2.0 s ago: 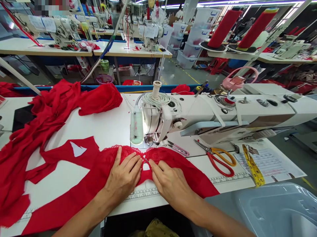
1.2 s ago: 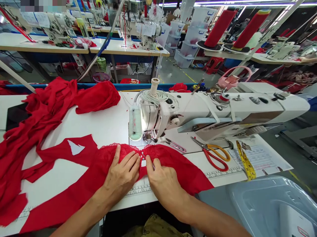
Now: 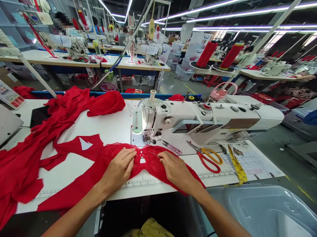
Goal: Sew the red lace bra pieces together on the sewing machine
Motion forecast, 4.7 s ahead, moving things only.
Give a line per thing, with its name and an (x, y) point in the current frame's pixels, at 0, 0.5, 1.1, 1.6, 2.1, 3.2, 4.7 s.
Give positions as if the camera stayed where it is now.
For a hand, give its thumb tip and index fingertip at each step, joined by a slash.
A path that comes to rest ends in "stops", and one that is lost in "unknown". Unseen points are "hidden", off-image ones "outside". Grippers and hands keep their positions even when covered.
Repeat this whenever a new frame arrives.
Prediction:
red lace bra: (142, 157) (141, 154) (142, 155) (143, 156) (142, 156) (142, 156) (148, 173)
left hand: (133, 158)/(139, 153) (136, 159)/(140, 152) (138, 160)/(137, 146) (139, 161)/(138, 146) (138, 163)/(142, 150) (138, 162)/(140, 150) unknown
right hand: (161, 159)/(155, 157) (143, 161)/(144, 151) (144, 164)/(146, 149) (143, 167)/(146, 150) (143, 166)/(145, 149) (143, 166)/(145, 148) (181, 197)/(167, 190)

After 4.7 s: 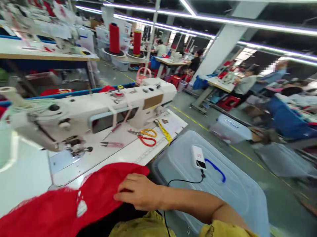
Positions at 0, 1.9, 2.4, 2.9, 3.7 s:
red lace bra: (80, 201) hidden (182, 176) (216, 148) (215, 165)
white power bank with cable: (199, 157) hidden (187, 116) stops

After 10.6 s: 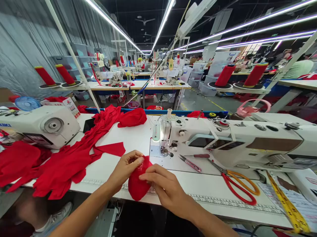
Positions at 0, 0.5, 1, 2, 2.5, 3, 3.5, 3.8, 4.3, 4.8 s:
red lace bra cup: (139, 179) (147, 184) (147, 184) (144, 189) (145, 189) (148, 188) (154, 181) (155, 178) stops
left hand: (146, 158)/(144, 161) (151, 164)/(149, 173) (151, 166)/(151, 175) (143, 172)/(144, 174) (143, 176)/(144, 175) (147, 172)/(148, 173) (159, 161)/(160, 165) stops
right hand: (152, 178)/(140, 178) (153, 168)/(153, 160) (153, 168)/(153, 162) (148, 174)/(144, 177) (149, 181)/(142, 179) (152, 181)/(146, 177) (162, 167)/(157, 165) (162, 167)/(157, 163) (162, 170)/(156, 165) (163, 164)/(158, 162)

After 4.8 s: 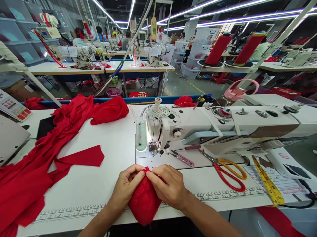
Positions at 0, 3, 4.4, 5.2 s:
red lace bra cup: (145, 198) (148, 196) (101, 147) (102, 129)
red and orange handled scissors: (224, 170) hidden (203, 181) (203, 159)
left hand: (147, 170)/(147, 174) (148, 183)/(146, 192) (93, 133)/(95, 130) (130, 161)/(131, 154)

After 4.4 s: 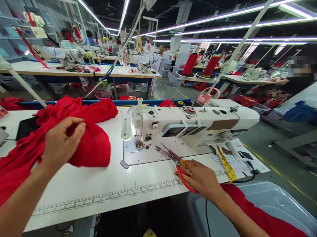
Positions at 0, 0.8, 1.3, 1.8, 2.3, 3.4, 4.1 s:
red lace bra cup: (91, 145) (91, 129) stops
red and orange handled scissors: (180, 168) (181, 151) (187, 154) (191, 154) stops
left hand: (86, 127)/(86, 126) (118, 155)/(119, 150) (118, 156)/(118, 154) (119, 155)/(118, 155) (113, 156)/(116, 156) (114, 159)/(116, 159) (108, 158)/(113, 161)
right hand: (177, 170)/(183, 166) (184, 147)/(177, 143) (188, 150)/(175, 146) (182, 152)/(174, 147) (189, 114)/(166, 108) unknown

